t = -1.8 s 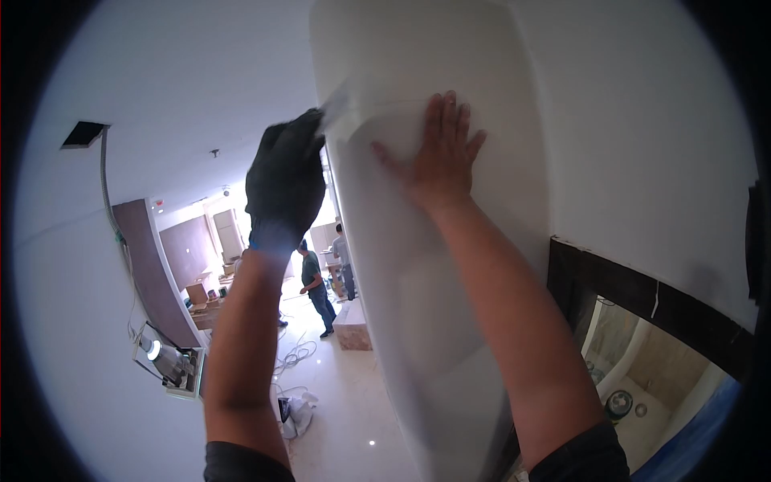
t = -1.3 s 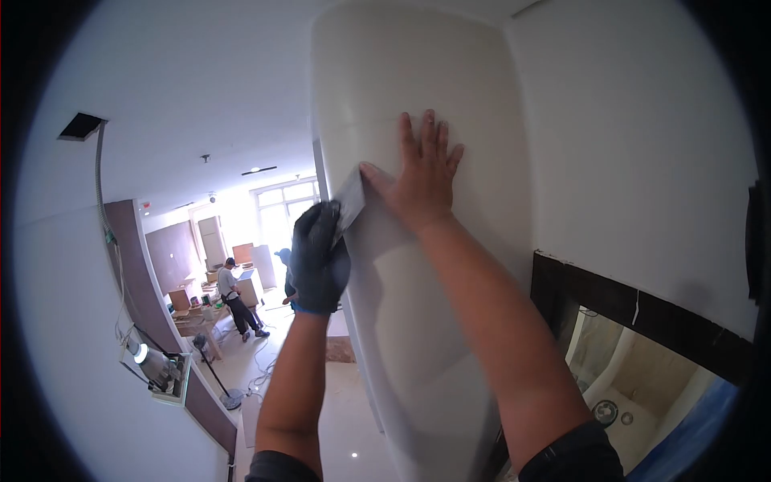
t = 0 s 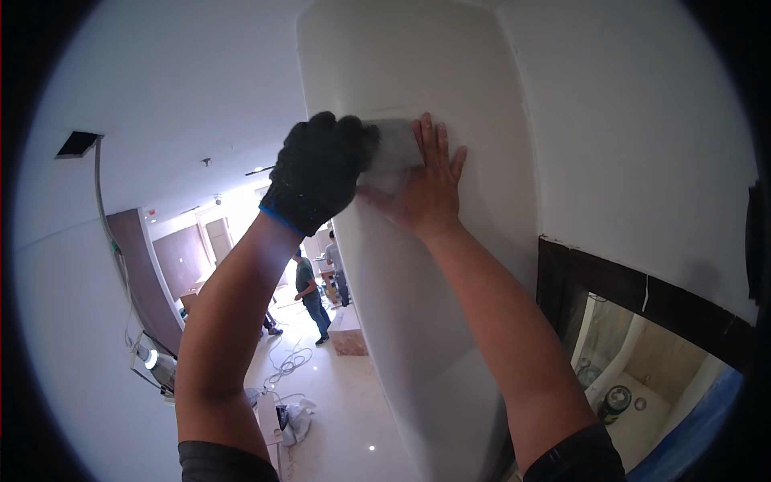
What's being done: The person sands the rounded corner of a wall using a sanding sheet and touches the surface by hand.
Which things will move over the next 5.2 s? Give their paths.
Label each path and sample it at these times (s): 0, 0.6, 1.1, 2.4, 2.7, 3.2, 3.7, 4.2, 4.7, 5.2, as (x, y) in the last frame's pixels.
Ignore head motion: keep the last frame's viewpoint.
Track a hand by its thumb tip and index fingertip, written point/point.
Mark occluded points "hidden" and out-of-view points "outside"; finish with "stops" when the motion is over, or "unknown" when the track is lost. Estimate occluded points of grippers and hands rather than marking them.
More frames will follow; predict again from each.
thin gray rectangular sanding sheet: (388, 145) (386, 132) (339, 132) (410, 130) (409, 132) (358, 112) (395, 413) (400, 432) (403, 349) (423, 184)
left hand: (336, 152)/(361, 133) (339, 149)/(362, 127) (299, 160)/(318, 135) (370, 149)/(380, 128) (374, 150)/(382, 127) (320, 147)/(337, 124) (391, 434)/(388, 426) (386, 440)/(388, 437) (391, 348)/(398, 337) (391, 200)/(330, 157)
right hand: (358, 192)/(418, 124) (358, 191)/(419, 122) (343, 166)/(384, 103) (353, 208)/(375, 159) (353, 209)/(376, 158) (352, 186)/(396, 128) (414, 110)/(427, 71) (408, 150)/(426, 136) (424, 370)/(417, 338) (421, 214)/(420, 182)

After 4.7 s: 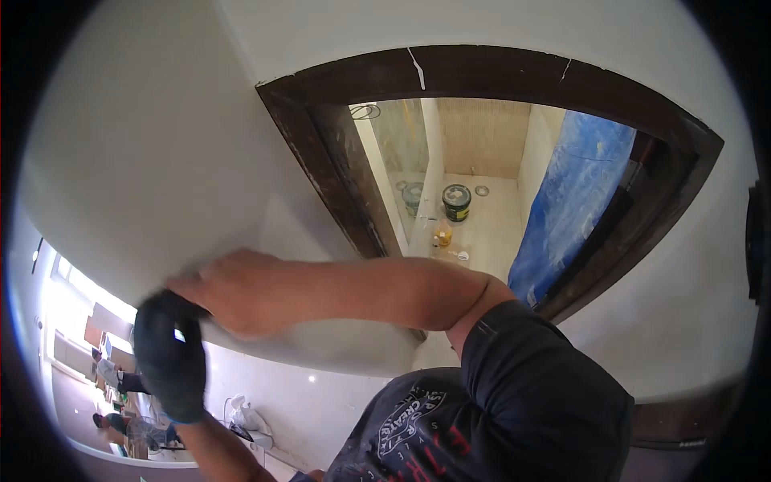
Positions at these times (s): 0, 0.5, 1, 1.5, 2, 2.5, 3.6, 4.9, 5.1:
thin gray rectangular sanding sheet: (183, 307) (95, 118) (85, 76) (85, 65) (87, 60) (86, 62) (89, 57) (84, 59) hidden
right hand: (219, 310)/(187, 283) (105, 151)/(93, 119) (95, 95)/(69, 78) unknown

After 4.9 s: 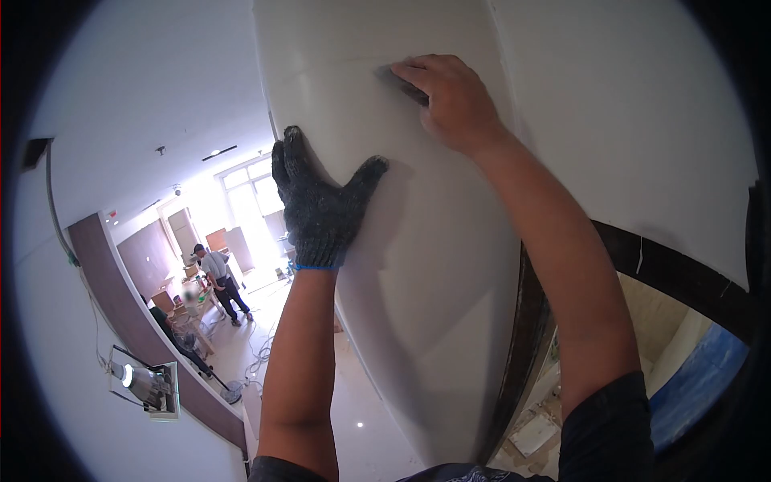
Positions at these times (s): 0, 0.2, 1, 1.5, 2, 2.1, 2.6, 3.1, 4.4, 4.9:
thin gray rectangular sanding sheet: (401, 82) (418, 57) (423, 149) (442, 102) (326, 186) (300, 186) (272, 112) (280, 97) stops
right hand: (427, 87)/(402, 63) (436, 72)/(412, 48) (441, 162)/(419, 126) (456, 116)/(440, 86) (324, 203)/(306, 141) (300, 230)/(279, 159) (321, 193)/(309, 121) stops

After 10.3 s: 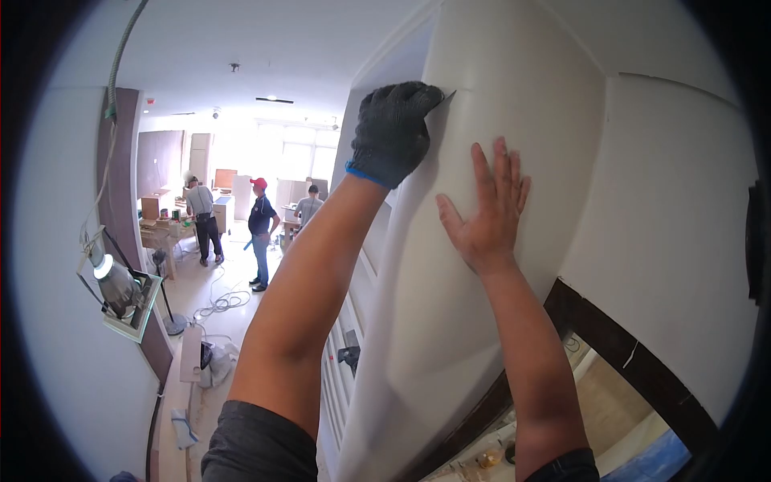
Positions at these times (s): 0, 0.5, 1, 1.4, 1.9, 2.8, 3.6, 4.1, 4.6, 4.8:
thin gray rectangular sanding sheet: (445, 101) (428, 102) (429, 99) (425, 102) (425, 102) (433, 106) (434, 102) stops
left hand: (410, 116)/(435, 97) (400, 115)/(422, 99) (401, 110)/(421, 95) (401, 108)/(419, 96) (401, 109)/(418, 97) (405, 115)/(425, 100) (405, 114)/(427, 98) (405, 112)/(424, 95) stops

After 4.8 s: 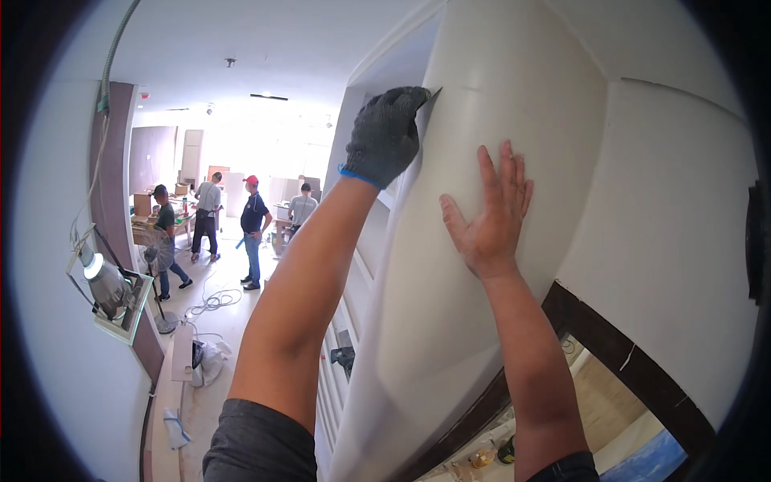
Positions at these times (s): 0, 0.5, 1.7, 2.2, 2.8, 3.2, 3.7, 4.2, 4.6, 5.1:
thin gray rectangular sanding sheet: (432, 98) (465, 102) (463, 100) (464, 100) (390, 319) (310, 466) (292, 411) (457, 148) (455, 105) (460, 100)
left hand: (407, 116)/(424, 98) (430, 120)/(456, 98) (430, 120)/(455, 94) (428, 115)/(455, 96) (372, 331)/(370, 325) (313, 472)/(307, 469) (290, 412)/(284, 400) (409, 183)/(444, 160) (419, 121)/(448, 109) (421, 111)/(454, 101)

